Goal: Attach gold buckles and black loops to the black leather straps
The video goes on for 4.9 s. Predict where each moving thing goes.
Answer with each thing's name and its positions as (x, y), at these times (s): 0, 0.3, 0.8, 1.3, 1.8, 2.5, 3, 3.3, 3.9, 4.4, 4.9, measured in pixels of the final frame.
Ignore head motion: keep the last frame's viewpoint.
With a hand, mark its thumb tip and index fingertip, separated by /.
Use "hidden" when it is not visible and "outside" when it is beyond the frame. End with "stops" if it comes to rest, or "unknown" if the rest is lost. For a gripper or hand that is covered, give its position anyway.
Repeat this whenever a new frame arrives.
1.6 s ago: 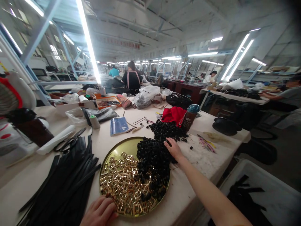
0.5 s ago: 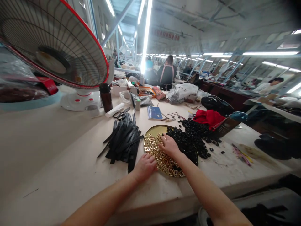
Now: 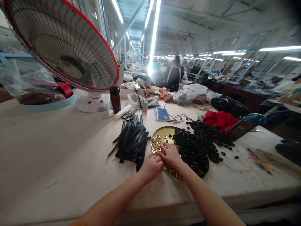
black leather strap: hidden (132, 139) (154, 164) (160, 161) (159, 162) (156, 195) (159, 203) (155, 195) (156, 194) (161, 184) (162, 174)
small black loop: hidden hidden hidden hidden hidden hidden hidden hidden (192, 164) (179, 165) (173, 167)
left hand: (163, 165)/(161, 163) (138, 144)/(135, 144) (149, 162)/(148, 162) (149, 159)/(156, 156) (161, 167)/(159, 158) (170, 181)/(173, 185) (172, 189)/(176, 189) (168, 181)/(169, 180) (167, 181)/(168, 182) (171, 178)/(173, 181) (169, 172)/(170, 177)
right hand: (159, 151)/(160, 144) (160, 156)/(159, 149) (171, 168)/(171, 172) (187, 169)/(180, 167) (181, 171)/(183, 176) (179, 175)/(176, 175) (176, 175)/(173, 170) (194, 174)/(193, 172) (192, 163)/(193, 165) (181, 165)/(182, 164) (176, 168)/(175, 170)

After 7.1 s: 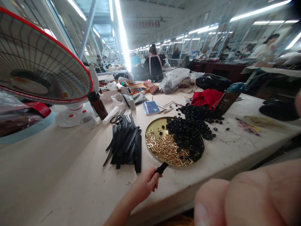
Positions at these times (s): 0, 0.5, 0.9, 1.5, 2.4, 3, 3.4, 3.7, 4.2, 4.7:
black leather strap: (153, 177) (152, 177) (150, 177) (157, 173) (159, 176) (161, 182) (155, 174) (148, 184) (150, 173) (151, 174)
gold buckle: hidden hidden hidden hidden hidden hidden hidden (165, 147) (159, 161) (158, 161)
left hand: (159, 173)/(163, 179) (159, 172)/(164, 179) (159, 168)/(161, 173) (163, 168)/(164, 165) (163, 170)/(162, 164) (164, 177)/(166, 164) (160, 170)/(163, 169) (154, 168)/(156, 170) (159, 158)/(158, 162) (155, 158)/(157, 163)

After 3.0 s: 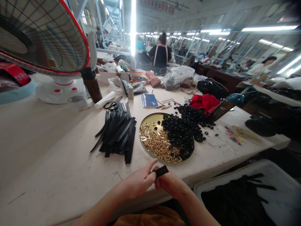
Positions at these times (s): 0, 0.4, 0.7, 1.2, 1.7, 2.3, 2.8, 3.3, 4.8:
black leather strap: (150, 176) (146, 167) (137, 177) (142, 167) (142, 168) (146, 168) (144, 171) (143, 174) (149, 166)
gold buckle: hidden hidden (158, 143) (152, 155) (151, 156) (152, 160) (153, 167) (152, 163) (157, 162)
left hand: (155, 172)/(158, 160) (152, 164)/(154, 164) (146, 161)/(147, 163) (153, 153)/(151, 156) (149, 152)/(150, 157) (152, 165)/(154, 168) (154, 166)/(153, 172) (154, 166)/(152, 170) (158, 166)/(154, 169)
right hand: (154, 174)/(156, 177) (155, 161)/(156, 167) (160, 141)/(159, 143) (154, 155)/(153, 156) (153, 157)/(153, 153) (154, 160)/(154, 156) (156, 160)/(155, 162) (156, 158)/(156, 163) (158, 163)/(158, 167)

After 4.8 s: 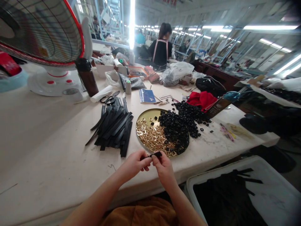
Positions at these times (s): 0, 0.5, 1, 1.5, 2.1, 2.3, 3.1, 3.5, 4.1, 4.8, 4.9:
black leather strap: (143, 159) (142, 161) (146, 154) (144, 156) (142, 156) (142, 158) (138, 161) (137, 166) (139, 168) (140, 171) (139, 175)
gold buckle: (151, 156) hidden hidden hidden hidden hidden (145, 158) (150, 163) (149, 164) hidden hidden
small black loop: hidden (168, 148) (160, 147) (156, 149) (153, 151) (151, 153) hidden hidden (145, 167) (143, 171) (144, 173)
left hand: (153, 159)/(148, 162) (152, 159)/(150, 162) (155, 151)/(153, 155) (151, 154)/(151, 157) (152, 152)/(152, 157) (149, 156)/(153, 156) (147, 162)/(146, 156) (147, 167)/(143, 167) (144, 170)/(146, 167) (143, 172)/(145, 175) (142, 172)/(145, 175)
right hand: (153, 156)/(152, 160) (168, 149)/(169, 150) (163, 148)/(162, 145) (158, 149)/(157, 149) (156, 151)/(155, 151) (156, 152)/(156, 151) (149, 159)/(146, 160) (152, 162)/(150, 164) (149, 164)/(151, 163) (146, 170)/(146, 170) (146, 171)/(146, 171)

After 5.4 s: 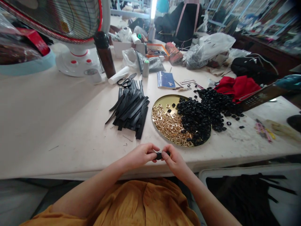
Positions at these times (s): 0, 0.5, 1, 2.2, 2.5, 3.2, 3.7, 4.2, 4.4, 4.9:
black leather strap: (153, 156) (154, 156) (151, 153) (151, 153) (151, 155) (152, 158) (151, 158) (149, 155) (144, 153) (142, 151)
small black loop: (159, 156) (161, 156) (159, 153) (159, 152) (159, 154) (159, 158) (158, 157) (158, 156) (156, 152) (158, 149)
left hand: (158, 157)/(161, 153) (159, 156)/(161, 158) (157, 157)/(154, 159) (155, 156)/(152, 158) (156, 156)/(153, 163) (157, 156)/(151, 166) (157, 157)/(154, 165) (156, 157)/(154, 162) (153, 150)/(149, 152) (134, 132)/(132, 134)
right hand: (163, 153)/(163, 156) (164, 153)/(164, 155) (163, 151)/(161, 151) (163, 150)/(161, 151) (163, 154)/(161, 153) (163, 157)/(161, 157) (162, 156)/(160, 156) (162, 153)/(158, 147) (160, 149)/(156, 147) (165, 147)/(163, 138)

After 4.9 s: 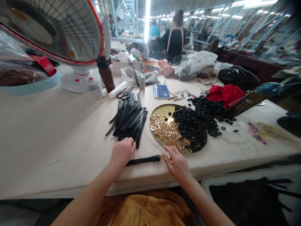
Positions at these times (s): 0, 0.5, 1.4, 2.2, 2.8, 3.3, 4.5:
black leather strap: (142, 161) (133, 161) stops
black leather strap: (128, 136) (165, 163) (151, 177) (149, 174) (151, 158) stops
gold buckle: hidden hidden hidden hidden hidden (169, 136) (166, 145)
left hand: (134, 143)/(132, 145) (167, 167)/(174, 164) (166, 159)/(169, 148) (161, 169)/(164, 159) (160, 154)/(160, 160) (158, 151)/(157, 158) (159, 148)/(159, 154)
right hand: (164, 155)/(162, 147) (158, 161)/(153, 161) (171, 148)/(168, 145) (168, 159)/(166, 157) (173, 145)/(172, 143) (170, 137)/(171, 138) (167, 147)/(167, 143)

